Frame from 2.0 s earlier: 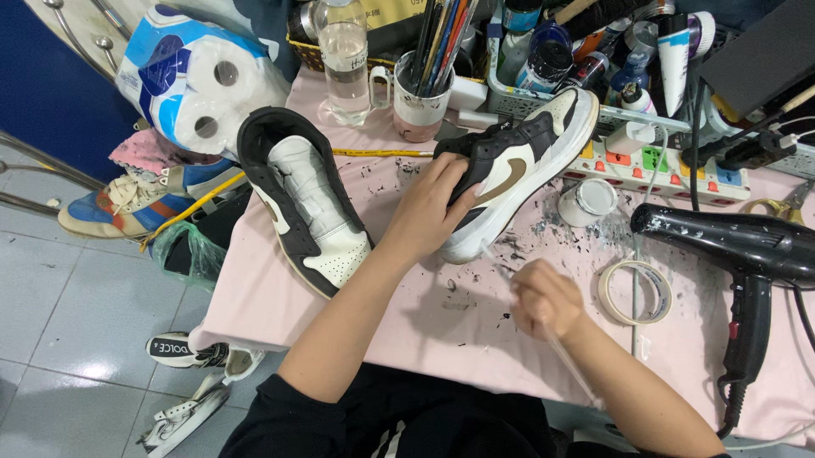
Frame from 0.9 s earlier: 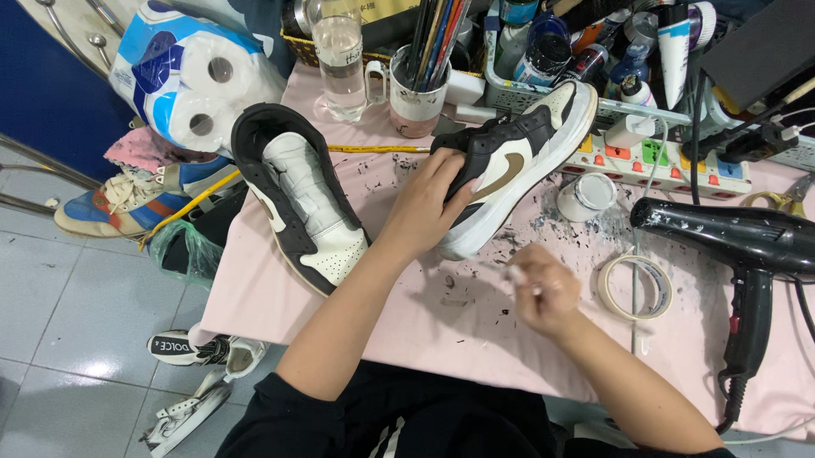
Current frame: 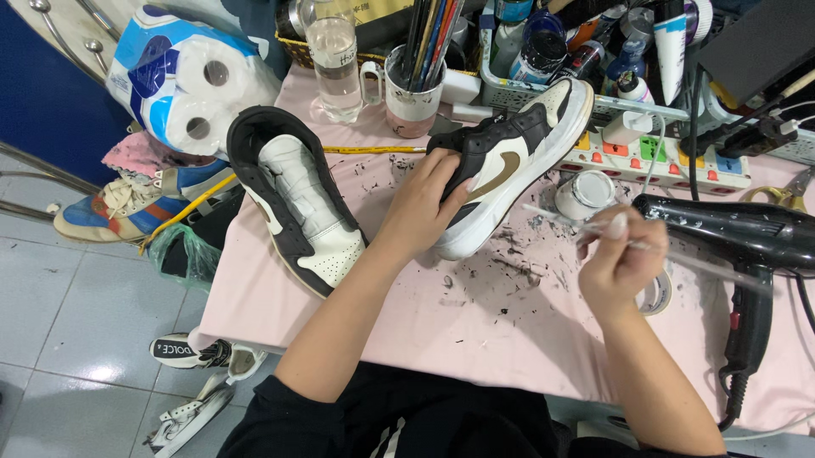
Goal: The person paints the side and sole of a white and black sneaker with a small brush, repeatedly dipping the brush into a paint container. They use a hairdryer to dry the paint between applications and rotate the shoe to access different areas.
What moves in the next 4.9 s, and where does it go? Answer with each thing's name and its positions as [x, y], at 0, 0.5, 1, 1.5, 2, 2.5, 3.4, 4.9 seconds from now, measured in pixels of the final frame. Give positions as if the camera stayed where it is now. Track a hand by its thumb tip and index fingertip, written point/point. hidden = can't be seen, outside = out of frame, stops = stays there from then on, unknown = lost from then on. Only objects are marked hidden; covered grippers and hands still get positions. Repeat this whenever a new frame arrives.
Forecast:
small thin paintbrush: [643, 247] [609, 228] [595, 228] [598, 228] [601, 226] [618, 219] [633, 217] [561, 298]
right hand: [615, 226]/[615, 234] [581, 221]/[580, 227] [561, 222]/[564, 231] [566, 221]/[568, 228] [572, 219]/[572, 226] [585, 209]/[587, 217] [599, 198]/[604, 206] [519, 274]/[530, 280]

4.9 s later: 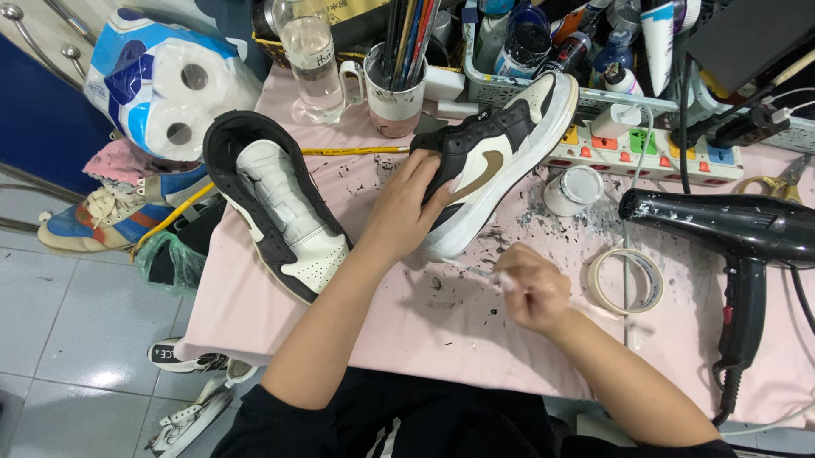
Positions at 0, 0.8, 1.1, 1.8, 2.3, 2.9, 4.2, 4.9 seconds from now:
small thin paintbrush: [548, 296] [529, 315] [567, 279] [575, 281] [581, 271] [586, 265] [681, 405] [681, 405]
black hairdryer: [739, 230] [739, 230] [739, 230] [739, 230] [739, 230] [739, 230] [774, 112] [776, 129]
right hand: [504, 272]/[516, 278] [490, 284]/[503, 295] [521, 252]/[529, 265] [532, 246]/[538, 258] [533, 247]/[537, 254] [555, 267]/[545, 247] [748, 218]/[809, 187] [748, 223]/[802, 200]

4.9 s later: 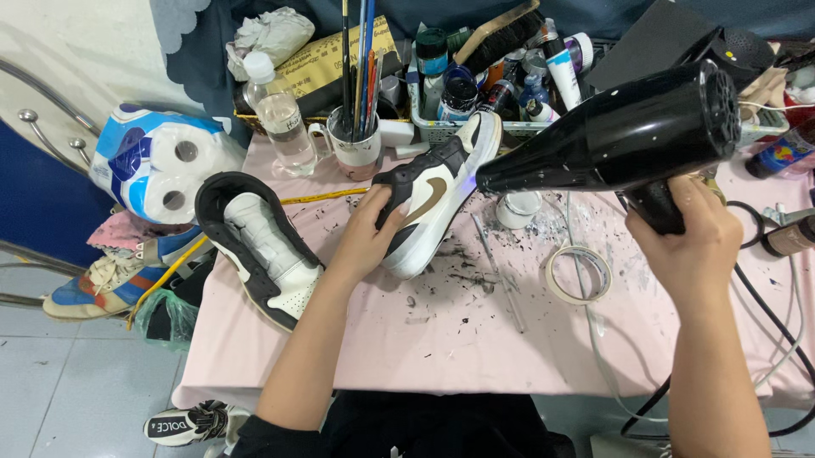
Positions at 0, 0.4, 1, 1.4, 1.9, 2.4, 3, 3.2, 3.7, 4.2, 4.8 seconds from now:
black hairdryer: [637, 134] [611, 172] [553, 233] [551, 254] [587, 244] [586, 246] [613, 232] [624, 218] [651, 190] [645, 172] [610, 198]
right hand: [636, 206]/[662, 181] [615, 234]/[634, 214] [580, 270]/[596, 254] [581, 275]/[593, 276] [609, 263]/[616, 252] [579, 272]/[607, 246] [603, 265]/[622, 260] [609, 255]/[627, 252] [639, 239]/[658, 232] [637, 222]/[648, 212] [607, 235]/[624, 225]

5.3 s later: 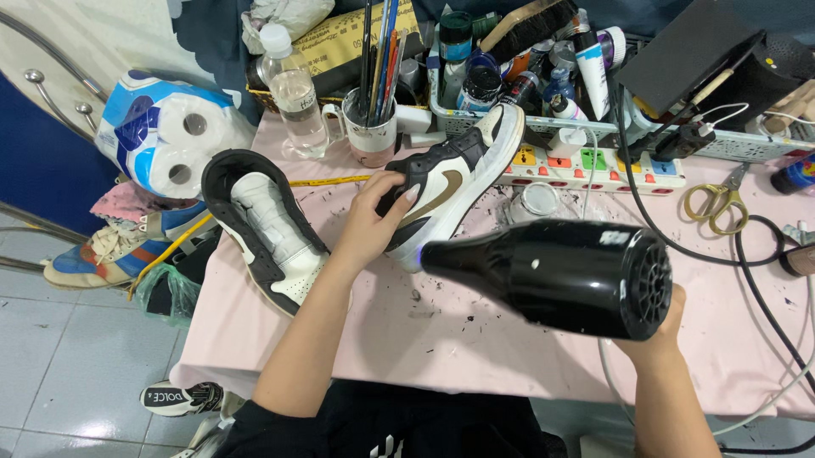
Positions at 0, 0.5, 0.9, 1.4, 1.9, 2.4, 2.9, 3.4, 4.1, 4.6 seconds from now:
black hairdryer: [573, 275] [661, 211] [661, 209] [582, 266] [692, 191] [600, 252] [716, 160] [685, 197] [663, 224] [663, 224]
right hand: [599, 287]/[609, 271] [648, 239]/[670, 228] [643, 243]/[667, 236] [593, 281]/[616, 259] [670, 236]/[688, 232] [595, 283]/[623, 259] [689, 230]/[721, 215] [666, 254]/[700, 243] [464, 256]/[468, 231] [452, 337]/[456, 332]

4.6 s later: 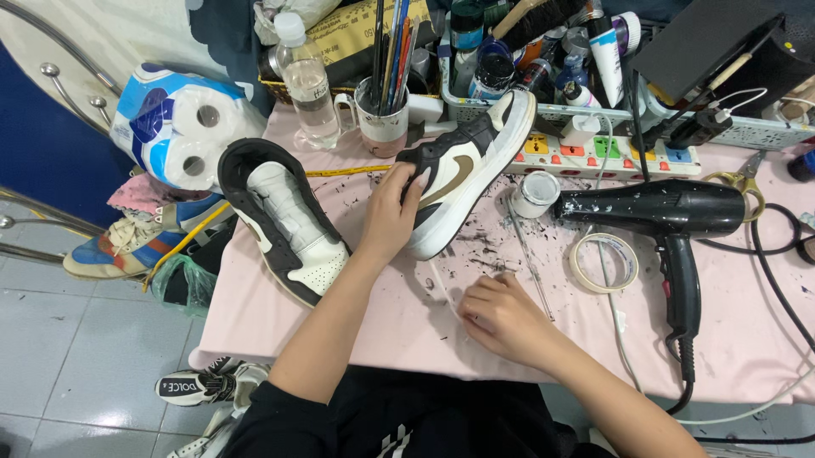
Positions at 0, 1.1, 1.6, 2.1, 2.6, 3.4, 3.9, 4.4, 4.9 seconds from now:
strip of masking tape: [444, 288] [754, 203] [735, 160] [601, 215] [536, 186] [526, 196] [531, 220] [533, 220] [630, 179]
left hand: [420, 181]/[415, 170] [391, 180]/[389, 172] [435, 199]/[422, 170] [524, 176]/[528, 166] [516, 186]/[523, 168] [509, 205]/[506, 188] [534, 220]/[531, 192] [539, 220]/[548, 204] [524, 220]/[536, 181]
right hand: [466, 325]/[471, 319] outside outside [652, 219]/[639, 214] [546, 210]/[545, 204] [543, 219]/[551, 185] [534, 225]/[528, 210] [549, 215]/[543, 203] [667, 182]/[669, 177]

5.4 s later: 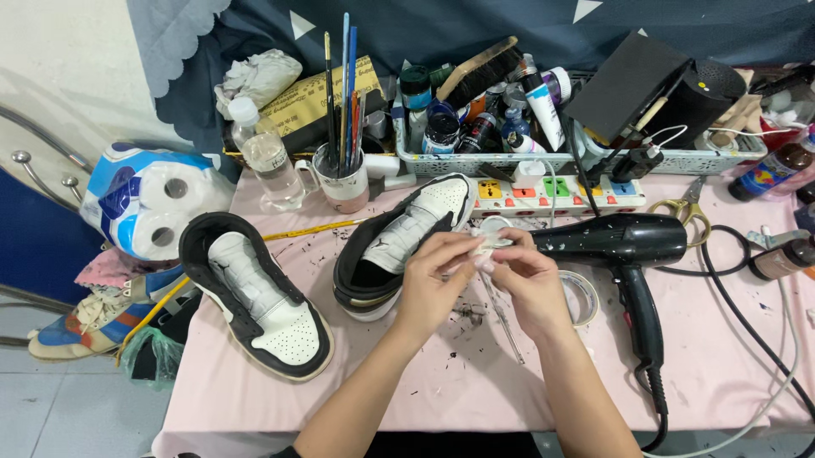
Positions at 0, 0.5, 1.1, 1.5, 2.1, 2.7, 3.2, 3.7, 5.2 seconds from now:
white and black sneaker with brown swoosh: [397, 239] [397, 239] [397, 239] [423, 238] [412, 217] [408, 193] [414, 195] [405, 196] [419, 195]
small thin paintbrush: [503, 318] [503, 318] [503, 318] [503, 318] [503, 318] [479, 280] [522, 263] [534, 259] [526, 291]
strip of masking tape: [485, 248] [438, 180] hidden hidden hidden hidden hidden hidden hidden
left hand: [476, 265]/[479, 238] [434, 184]/[435, 176] [420, 130]/[414, 115] [424, 269]/[399, 258] [382, 228]/[387, 224] [393, 234]/[395, 238] [396, 242]/[397, 239] [391, 240]/[393, 239] [400, 250]/[403, 243]
right hand: [492, 266]/[496, 250] [499, 268]/[514, 240] [471, 255]/[467, 243] [515, 234]/[502, 227] [490, 281]/[502, 271] [481, 298]/[487, 260] [505, 260]/[510, 245] [527, 235]/[524, 220] [510, 272]/[519, 275]

